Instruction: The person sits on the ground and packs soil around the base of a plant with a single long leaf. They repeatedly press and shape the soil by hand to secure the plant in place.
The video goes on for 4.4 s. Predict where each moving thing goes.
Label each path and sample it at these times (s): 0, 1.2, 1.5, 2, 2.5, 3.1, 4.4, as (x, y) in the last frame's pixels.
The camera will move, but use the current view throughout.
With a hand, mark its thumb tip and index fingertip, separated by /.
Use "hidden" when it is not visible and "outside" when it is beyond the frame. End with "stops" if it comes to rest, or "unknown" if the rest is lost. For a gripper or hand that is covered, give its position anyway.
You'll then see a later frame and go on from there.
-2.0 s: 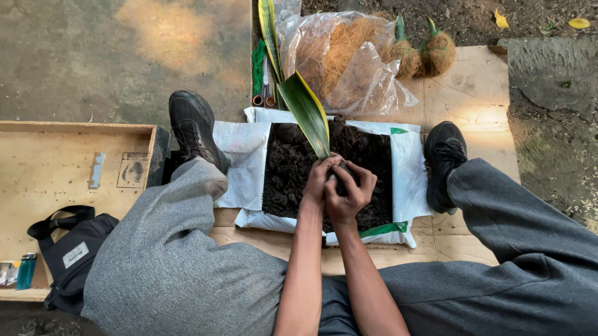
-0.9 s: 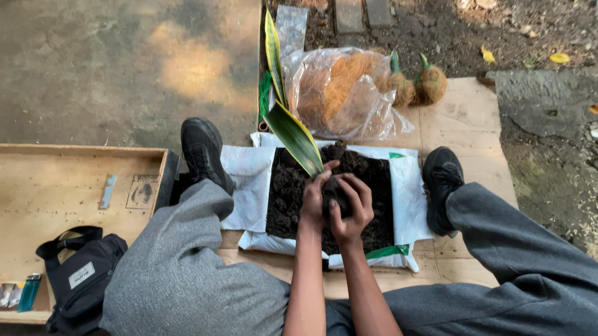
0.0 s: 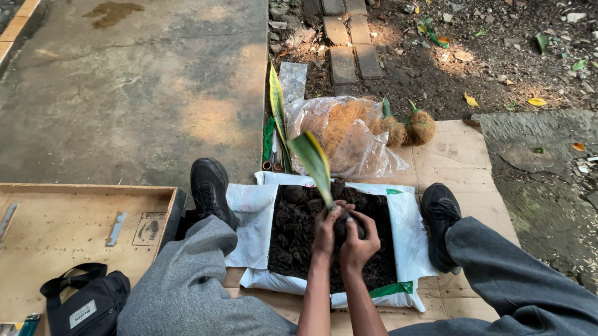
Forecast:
right hand: (352, 220)/(354, 212) (346, 221)/(346, 212) (343, 225)/(345, 213) (351, 221)/(348, 212) (357, 220)/(352, 207) (345, 223)/(343, 212) (340, 221)/(346, 211)

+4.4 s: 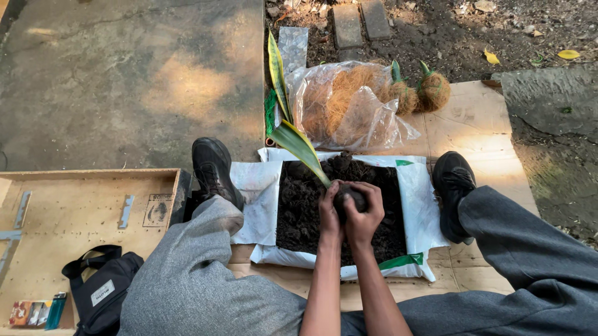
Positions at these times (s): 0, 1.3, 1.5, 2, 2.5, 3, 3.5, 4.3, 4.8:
snake plant leaf with dark soil ball: (344, 197) (346, 199) (346, 199) (339, 194) (345, 194) (353, 198) (361, 192) (359, 197) (357, 196)
left hand: (334, 185)/(342, 183) (344, 189)/(340, 180) (343, 188)/(341, 179) (313, 181)/(333, 167) (329, 181)/(342, 169) (340, 181)/(352, 169) (352, 190)/(354, 177) (340, 189)/(351, 182) (338, 187)/(351, 182)
right hand: (349, 197)/(355, 187) (365, 189)/(357, 188) (364, 189)/(357, 189) (377, 181)/(358, 175) (339, 194)/(350, 186) (353, 191)/(351, 181) (369, 183)/(369, 180) (352, 190)/(361, 182) (354, 191)/(363, 181)

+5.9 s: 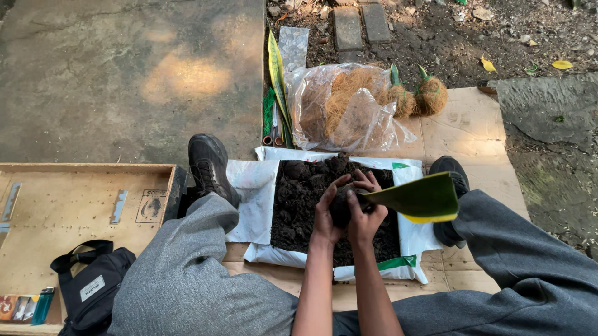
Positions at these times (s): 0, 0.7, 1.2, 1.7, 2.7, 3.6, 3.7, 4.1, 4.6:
left hand: (332, 188)/(347, 177) (332, 186)/(344, 184) (331, 186)/(352, 184) (334, 185)/(354, 181) (334, 187)/(348, 174) (330, 187)/(340, 173) (324, 185)/(337, 174) (329, 186)/(341, 185) (319, 185)/(336, 178)
right hand: (350, 194)/(355, 184) (347, 194)/(349, 187) (352, 190)/(357, 179) (360, 192)/(359, 187) (360, 187)/(365, 186) (351, 189)/(362, 187) (346, 189)/(358, 183) (340, 195)/(353, 181) (334, 192)/(347, 175)

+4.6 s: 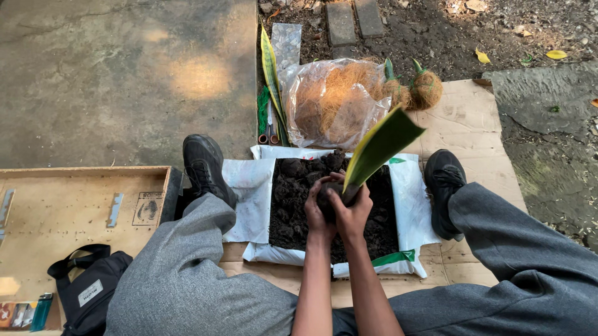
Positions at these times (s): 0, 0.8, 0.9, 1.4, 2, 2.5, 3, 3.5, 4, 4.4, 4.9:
left hand: (315, 183)/(332, 176) (328, 183)/(341, 174) (324, 183)/(338, 176) (326, 185)/(343, 174) (323, 185)/(335, 186) (327, 187)/(344, 181) (327, 184)/(345, 182) (322, 188)/(339, 182) (325, 184)/(341, 174) (325, 184)/(336, 181) (321, 183)/(341, 178)
right hand: (329, 190)/(342, 173) (350, 184)/(350, 179) (342, 189)/(344, 179) (346, 187)/(348, 183) (330, 195)/(332, 190) (331, 191)/(339, 178) (341, 185)/(348, 181) (328, 197)/(332, 186) (347, 184)/(351, 180) (338, 193)/(344, 187) (336, 191)/(342, 178)

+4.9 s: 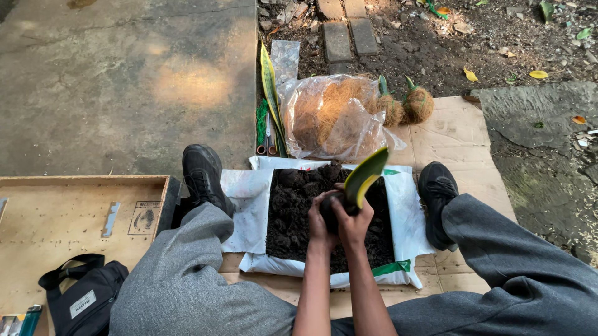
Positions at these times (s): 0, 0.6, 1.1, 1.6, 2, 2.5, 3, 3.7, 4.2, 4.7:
right hand: (334, 201)/(340, 188) (330, 206)/(337, 188) (341, 199)/(348, 194) (337, 200)/(346, 187) (337, 196)/(348, 180) (335, 199)/(343, 192) (340, 201)/(347, 196) (336, 199)/(341, 193) (357, 194)/(339, 194) (352, 197)/(339, 198)

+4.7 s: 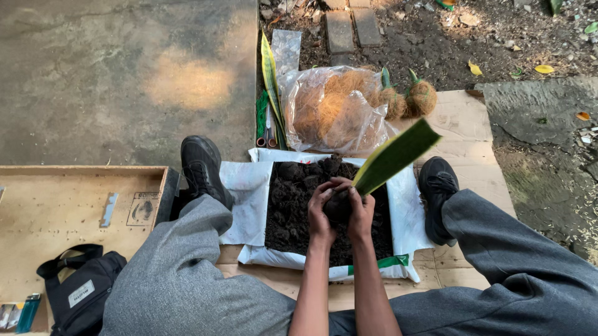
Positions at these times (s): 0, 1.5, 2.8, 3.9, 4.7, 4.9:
snake plant leaf with dark soil ball: (341, 203) (354, 198) (347, 198) (342, 204) stops
left hand: (326, 192)/(333, 182) (325, 184)/(338, 178) (332, 188)/(351, 188) (329, 192)/(343, 190) stops
right hand: (351, 190)/(339, 191) (377, 190)/(361, 184) (336, 190)/(344, 187) (342, 189)/(344, 183) (347, 191)/(347, 188) (349, 190)/(350, 189)

